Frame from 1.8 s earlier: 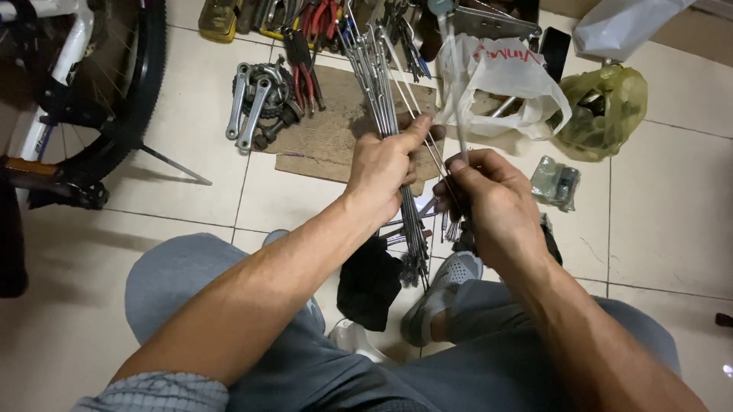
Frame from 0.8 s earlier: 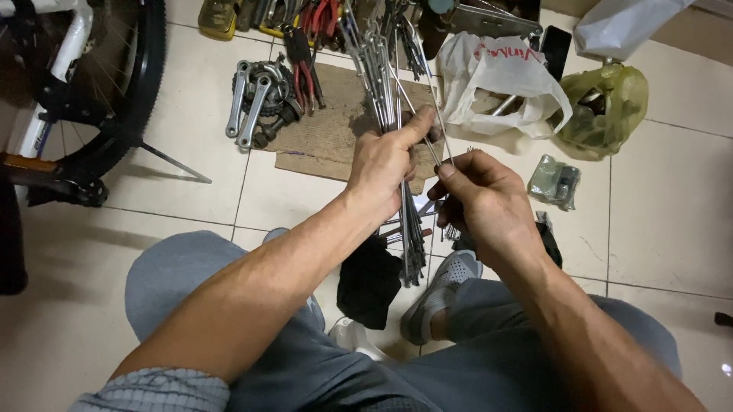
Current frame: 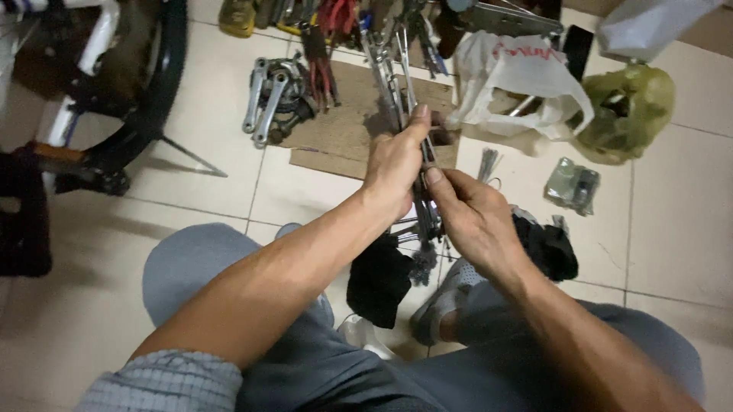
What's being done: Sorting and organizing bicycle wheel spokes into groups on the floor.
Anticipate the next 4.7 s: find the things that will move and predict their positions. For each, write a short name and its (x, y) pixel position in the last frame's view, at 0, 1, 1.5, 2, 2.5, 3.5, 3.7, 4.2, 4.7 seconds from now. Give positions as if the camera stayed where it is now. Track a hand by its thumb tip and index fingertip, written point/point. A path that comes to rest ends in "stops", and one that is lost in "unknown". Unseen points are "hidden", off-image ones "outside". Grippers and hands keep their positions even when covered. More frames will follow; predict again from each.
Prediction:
large bundle of metal spokes: (412, 154) (321, 186) (347, 185) (340, 168) (309, 174) (281, 170) (283, 170) (286, 170) (296, 171)
left hand: (436, 102)/(436, 129) (345, 173)/(343, 169) (366, 164)/(356, 163) (354, 149)/(339, 168) (319, 142)/(318, 158) (300, 151)/(290, 153) (300, 152)/(295, 153) (304, 154)/(294, 149) (307, 183)/(279, 169)
right hand: (428, 169)/(426, 179) (341, 170)/(339, 170) (340, 197)/(340, 198) (327, 197)/(328, 201) (296, 186)/(300, 201) (356, 198)/(363, 203) (390, 215)/(396, 215) (433, 210)/(439, 214) (466, 241)/(466, 240)

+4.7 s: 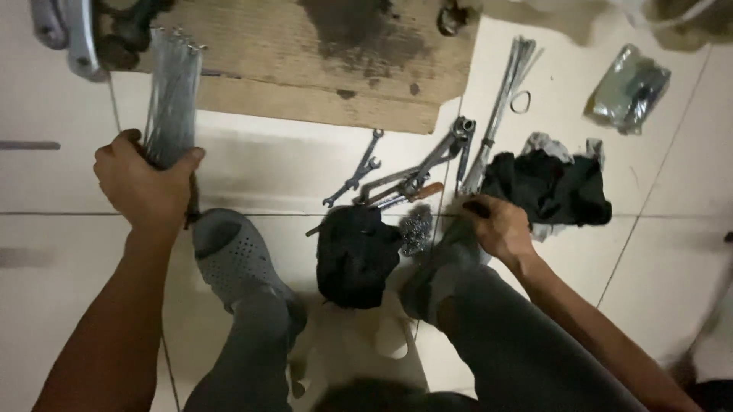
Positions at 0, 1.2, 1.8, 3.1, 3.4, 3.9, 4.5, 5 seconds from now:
large bundle of metal spokes: (170, 132) (151, 139) (275, 135) (294, 167) (321, 157) (298, 205) (309, 196) (308, 170)
black rubber band: (521, 102) (535, 93) hidden hidden hidden hidden hidden hidden
left hand: (200, 151)/(133, 135) (175, 144)/(160, 139) (311, 144)/(297, 161) (316, 175)/(299, 171) (332, 189)/(320, 205) (322, 191)/(319, 182) (324, 179)/(316, 171) (334, 177)/(325, 205)
right hand: (465, 210)/(462, 203) (530, 92)/(535, 94) (503, 102)/(487, 89) (263, 175)/(263, 163) (295, 149)/(305, 153) (274, 221)/(270, 201) (279, 203)/(272, 188) (297, 166)/(308, 162)

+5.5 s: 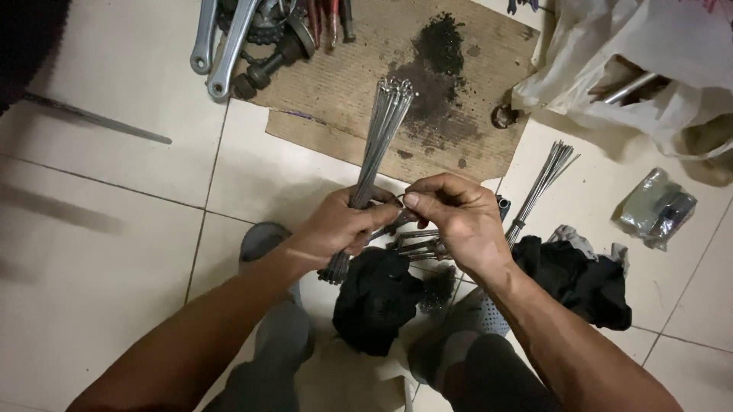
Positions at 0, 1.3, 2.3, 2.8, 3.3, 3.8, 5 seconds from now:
large bundle of metal spokes: (363, 189) (371, 209) (397, 234) (394, 227) (398, 216) (394, 208) (389, 228)
black rubber band: (402, 200) hidden hidden hidden (410, 208) (416, 202) (454, 221)
left hand: (397, 202)/(393, 209) (382, 204)/(379, 230) (398, 232)/(383, 264) (406, 235)/(401, 226) (409, 211)/(409, 232) (408, 200)/(414, 210) (408, 245)/(419, 224)
right hand: (407, 193)/(409, 189) (464, 203)/(465, 180) (462, 200)/(461, 189) (463, 186)/(466, 176) (415, 231)/(430, 208) (441, 242)/(441, 240) (506, 205)/(482, 216)

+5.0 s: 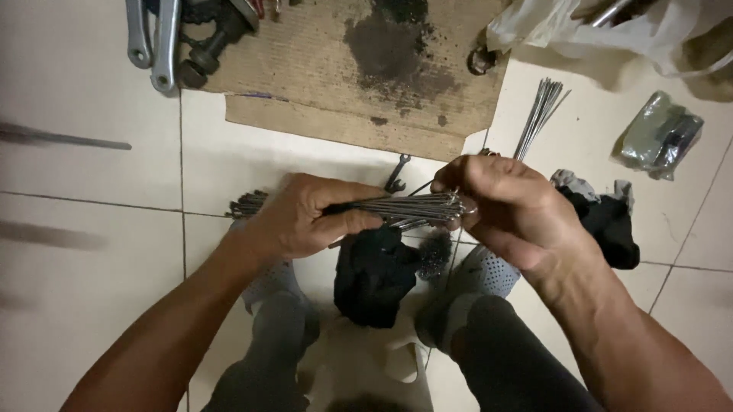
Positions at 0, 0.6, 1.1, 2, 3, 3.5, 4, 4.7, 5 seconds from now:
large bundle of metal spokes: (349, 207) (341, 207) (340, 211) (335, 208) (326, 207) (315, 203) (312, 194) (355, 185) (365, 186)
black rubber band: (419, 189) (421, 189) (431, 189) (421, 180) (414, 174) (411, 172) (366, 172) (367, 196) (390, 184)
left hand: (374, 223)/(384, 198) (374, 221)/(384, 189) (380, 221)/(386, 203) (376, 210)/(388, 181) (369, 206)/(377, 169) (358, 191)/(364, 176) (355, 169)/(357, 148) (369, 135)/(387, 168) (378, 153)/(388, 159)
right hand: (472, 162)/(450, 178) (467, 193)/(448, 179) (450, 198)/(448, 190) (443, 162)/(439, 172) (430, 165)/(439, 166) (394, 186)/(418, 172) (372, 201)/(370, 196) (376, 203)/(373, 201) (405, 178)/(405, 180)

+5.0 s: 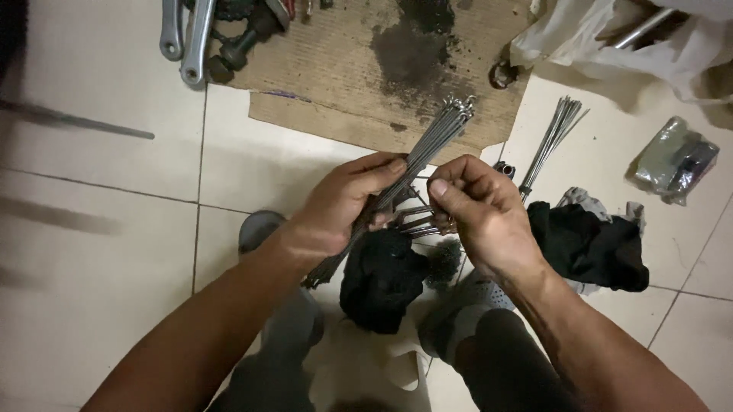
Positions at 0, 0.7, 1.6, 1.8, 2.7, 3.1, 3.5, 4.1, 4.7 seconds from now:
large bundle of metal spokes: (392, 190) (377, 195) (376, 194) (365, 188) (385, 179) (366, 190) (365, 191) (335, 203) (318, 202)
black rubber band: (417, 190) (392, 197) hidden hidden hidden hidden hidden hidden hidden
left hand: (408, 159)/(416, 165) (404, 159)/(400, 177) (394, 155)/(399, 157) (374, 140)/(383, 149) (376, 134)/(395, 155) (325, 101)/(345, 127) (317, 128)/(335, 148) (355, 171)/(350, 178) (332, 161)/(342, 177)
right hand: (433, 185)/(431, 187) (416, 206)/(419, 208) (429, 183)/(426, 180) (428, 198)/(439, 164) (391, 219)/(391, 236) (391, 220)/(387, 225) (425, 200)/(414, 216) (321, 247)/(324, 217) (290, 269)/(286, 250)

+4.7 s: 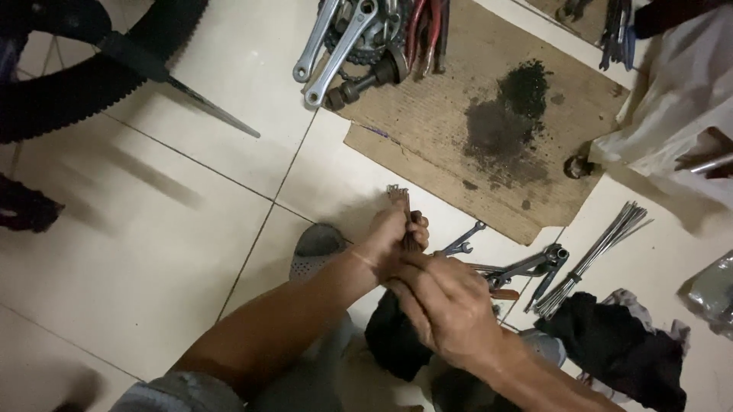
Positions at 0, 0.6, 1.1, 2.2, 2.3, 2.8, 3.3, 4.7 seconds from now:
large bundle of metal spokes: (407, 235) (398, 234) (325, 161) (340, 153) stops
small tied bundle of metal spokes: (588, 260) (588, 260) (588, 260) (605, 270) (617, 272) (513, 303) (461, 255) (508, 240)
left hand: (408, 201)/(415, 217) (412, 199)/(413, 203) (361, 155)/(357, 137) (391, 188)/(387, 173) (418, 205)/(417, 194) (518, 300)/(532, 291) (453, 265)/(435, 267) (541, 197)/(515, 210)
right hand: (393, 285)/(392, 268) (387, 333)/(403, 270) (466, 299)/(484, 264) (583, 281)/(592, 281) (596, 287)/(598, 284) (524, 322)/(522, 311) (554, 282)/(549, 265) (509, 270)/(501, 252)

